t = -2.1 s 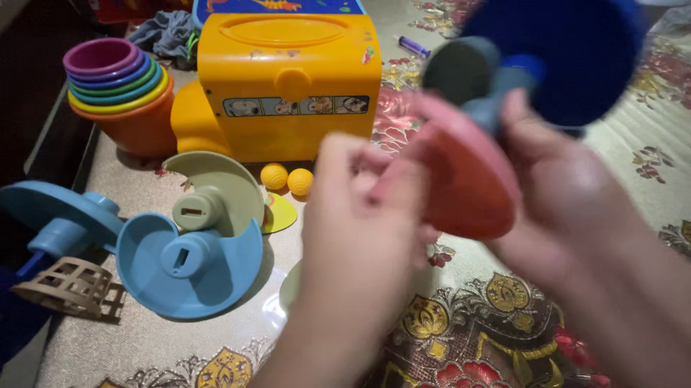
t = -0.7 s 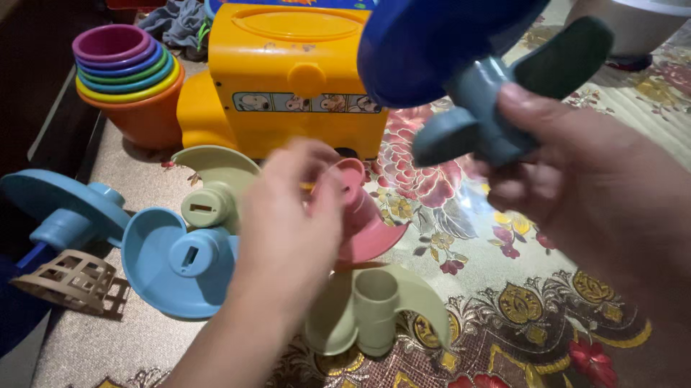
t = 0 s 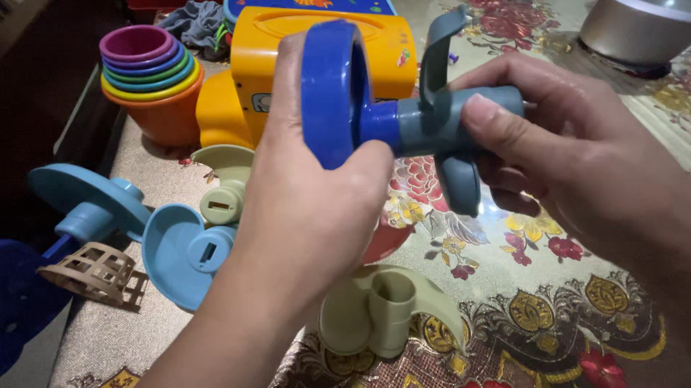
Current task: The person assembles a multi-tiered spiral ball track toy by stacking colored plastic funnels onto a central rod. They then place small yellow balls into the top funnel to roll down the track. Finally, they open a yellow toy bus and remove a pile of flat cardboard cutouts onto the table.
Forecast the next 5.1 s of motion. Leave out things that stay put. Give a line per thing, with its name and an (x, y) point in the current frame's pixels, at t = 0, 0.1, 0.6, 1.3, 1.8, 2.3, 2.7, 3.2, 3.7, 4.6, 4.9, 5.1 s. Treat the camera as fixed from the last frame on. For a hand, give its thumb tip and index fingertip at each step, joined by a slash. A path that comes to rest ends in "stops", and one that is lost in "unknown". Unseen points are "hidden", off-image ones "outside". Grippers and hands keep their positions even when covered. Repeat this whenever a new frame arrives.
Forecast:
dark blue round base: (337, 95) (325, 96) (277, 157) (305, 171) (390, 167) (425, 169) (439, 172) (433, 161) (461, 166) (579, 216) (484, 228) (433, 215)
dark teal spiral funnel: (448, 121) (452, 122) (479, 149) (485, 102) (477, 105) (496, 104) (486, 98) (493, 99) (525, 100) (640, 177) (510, 180) (450, 167)
left hand: (368, 154)/(311, 46) (357, 127)/(308, 25) (220, 98)/(282, 101) (210, 129)/(277, 112) (359, 136)/(384, 118) (392, 131)/(420, 120) (375, 114)/(430, 124) (387, 121)/(420, 102) (392, 124)/(448, 117) (418, 178)/(423, 157) (468, 285)/(441, 226) (453, 283)/(423, 243)
right hand: (483, 109)/(456, 109) (515, 95)/(485, 95) (494, 126)/(477, 141) (546, 67)/(496, 79) (512, 128)/(491, 78) (525, 119)/(519, 80) (499, 74)/(533, 62) (509, 100)/(529, 93) (521, 94)/(569, 109) (632, 174)/(663, 163) (519, 200)/(534, 184) (470, 187)/(480, 154)

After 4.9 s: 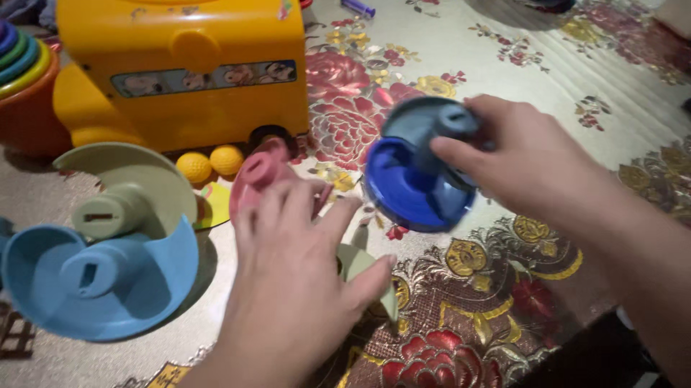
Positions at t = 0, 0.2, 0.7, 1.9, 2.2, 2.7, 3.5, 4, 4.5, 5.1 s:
dark blue round base: (416, 185) (361, 181) (388, 195) stops
dark teal spiral funnel: (432, 131) (368, 126) (361, 127) (361, 127) (365, 126) (406, 148) (385, 148) (426, 153) stops
pink spiral funnel: (262, 178) (262, 178) (262, 178) (262, 178) (262, 178) (262, 178) (262, 178) (269, 185) (336, 53) (499, 3)
olive green spiral funnel: (362, 275) (362, 275) (342, 291) (432, 26) (413, 52) (433, 78) (387, 87) (398, 85) (426, 73) (426, 73)
left hand: (386, 251)/(353, 192) (374, 251)/(341, 214) (333, 307)/(328, 259) (373, 143)/(321, 107) (399, 159)/(361, 150) (362, 116)/(350, 109) (345, 153)/(338, 120) (283, 189)/(264, 154) (356, 78)/(307, 22) (465, 140)/(433, 133)
right hand: (440, 151)/(456, 132) (389, 145)/(397, 108) (353, 191)/(337, 167) (421, 68)/outside (433, 73)/(435, 11) (451, 89)/(441, 45) (395, 94)/(405, 47) (404, 83)/(411, 43) (416, 21)/outside outside

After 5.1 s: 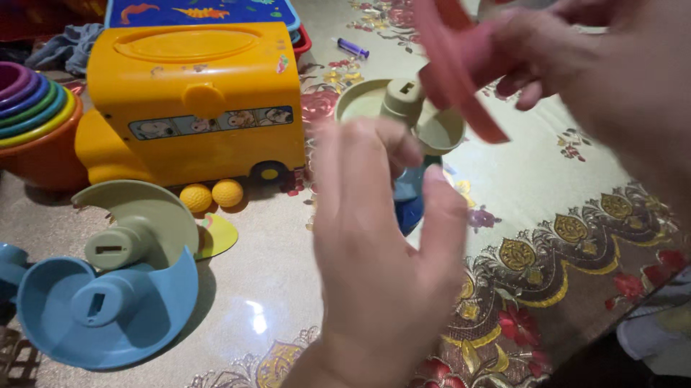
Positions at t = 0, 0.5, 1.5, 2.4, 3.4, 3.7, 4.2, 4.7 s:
dark teal spiral funnel: (412, 178) (352, 149) (391, 164) stops
pink spiral funnel: (459, 63) (419, 69) (411, 74) (410, 76) (400, 82) stops
olive green spiral funnel: (399, 113) (399, 113) (405, 138) stops
light blue spiral funnel: (106, 309) (106, 309) (106, 309) (106, 309) (141, 301) (112, 309) (321, 120) outside
left hand: (435, 173)/(408, 168) (444, 136)/(411, 135) (378, 148)/(380, 124) (370, 146)/(366, 112) (133, 331)/(102, 282) (109, 314)/(72, 287) (305, 92)/(256, 87) (338, 49)/outside
right hand: (478, 33)/(471, 33) (447, 71)/(447, 35) (411, 71)/(410, 54) (413, 71)/(446, 69) (252, 219)/(227, 213) (216, 270)/(196, 252) (333, 156)/(324, 56) outside

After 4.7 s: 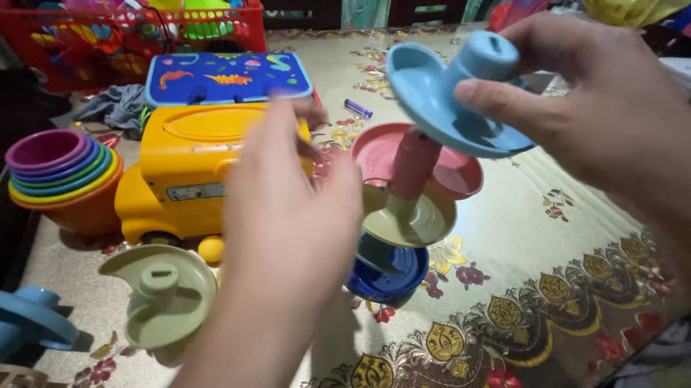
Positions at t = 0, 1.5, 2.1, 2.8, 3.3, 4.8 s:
pink spiral funnel: (416, 162) (406, 156) (412, 155) (404, 152) (409, 150) (390, 135)
light blue spiral funnel: (466, 95) (411, 97) (413, 93) (411, 95) (411, 90) (457, 90)
olive green spiral funnel: (160, 291) (160, 291) (160, 291) (160, 291) (160, 291) outside
left hand: (346, 152)/(316, 110) (405, 169)/(394, 141) (389, 160)/(385, 140) (365, 159)/(374, 129) (365, 147)/(362, 127) outside
right hand: (469, 99)/(484, 68) (425, 79)/(425, 71) (414, 85)/(451, 63) (403, 94)/(428, 52) (409, 89)/(446, 63) (441, 36)/outside

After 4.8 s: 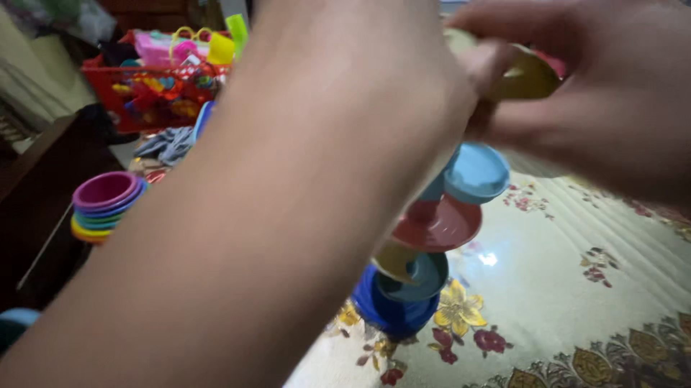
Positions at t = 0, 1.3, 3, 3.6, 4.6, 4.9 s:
light blue spiral funnel: (464, 172) (440, 168) (427, 167) stops
olive green spiral funnel: (505, 67) (442, 104) (403, 120) hidden hidden hidden
left hand: (461, 92)/(417, 89) (430, 165)/(443, 204) (158, 289)/(172, 283) (322, 355)/(317, 305) (278, 299)/(252, 264) (262, 299)/(253, 268)
right hand: (447, 125)/(428, 85) (439, 113)/(421, 82) (411, 124)/(390, 107) (392, 366)/(374, 354) outside/(366, 357) outside/(342, 380)

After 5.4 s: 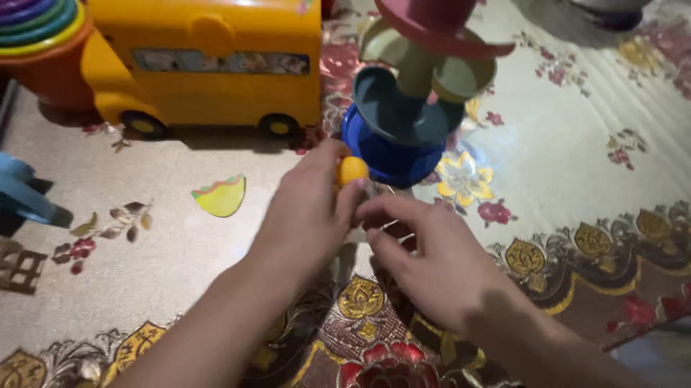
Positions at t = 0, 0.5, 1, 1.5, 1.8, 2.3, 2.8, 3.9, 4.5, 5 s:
blue funnel with bear topper and basket: (19, 205) (19, 205) (19, 205) (19, 205) (19, 205) (19, 205) outside outside outside outside
small yellow ball: hidden (370, 200) (322, 140) (278, 146) (254, 150) (217, 155) (217, 155) hidden hidden hidden
small yellow ball: (352, 171) (409, 170) outside (265, 192) (237, 191) (235, 155) (235, 155) hidden hidden hidden
left hand: (357, 180)/(343, 154) (413, 163)/(398, 186) (358, 116)/(365, 132) (236, 209)/(234, 178) (234, 202)/(222, 155) (111, 251)/(1, 209) outside outside outside outside
right hand: (368, 237)/(354, 223) (414, 196)/(402, 157) outside (266, 211)/(263, 188) (263, 195)/(269, 165) (229, 247)/(225, 202) (165, 239)/(155, 195) unknown

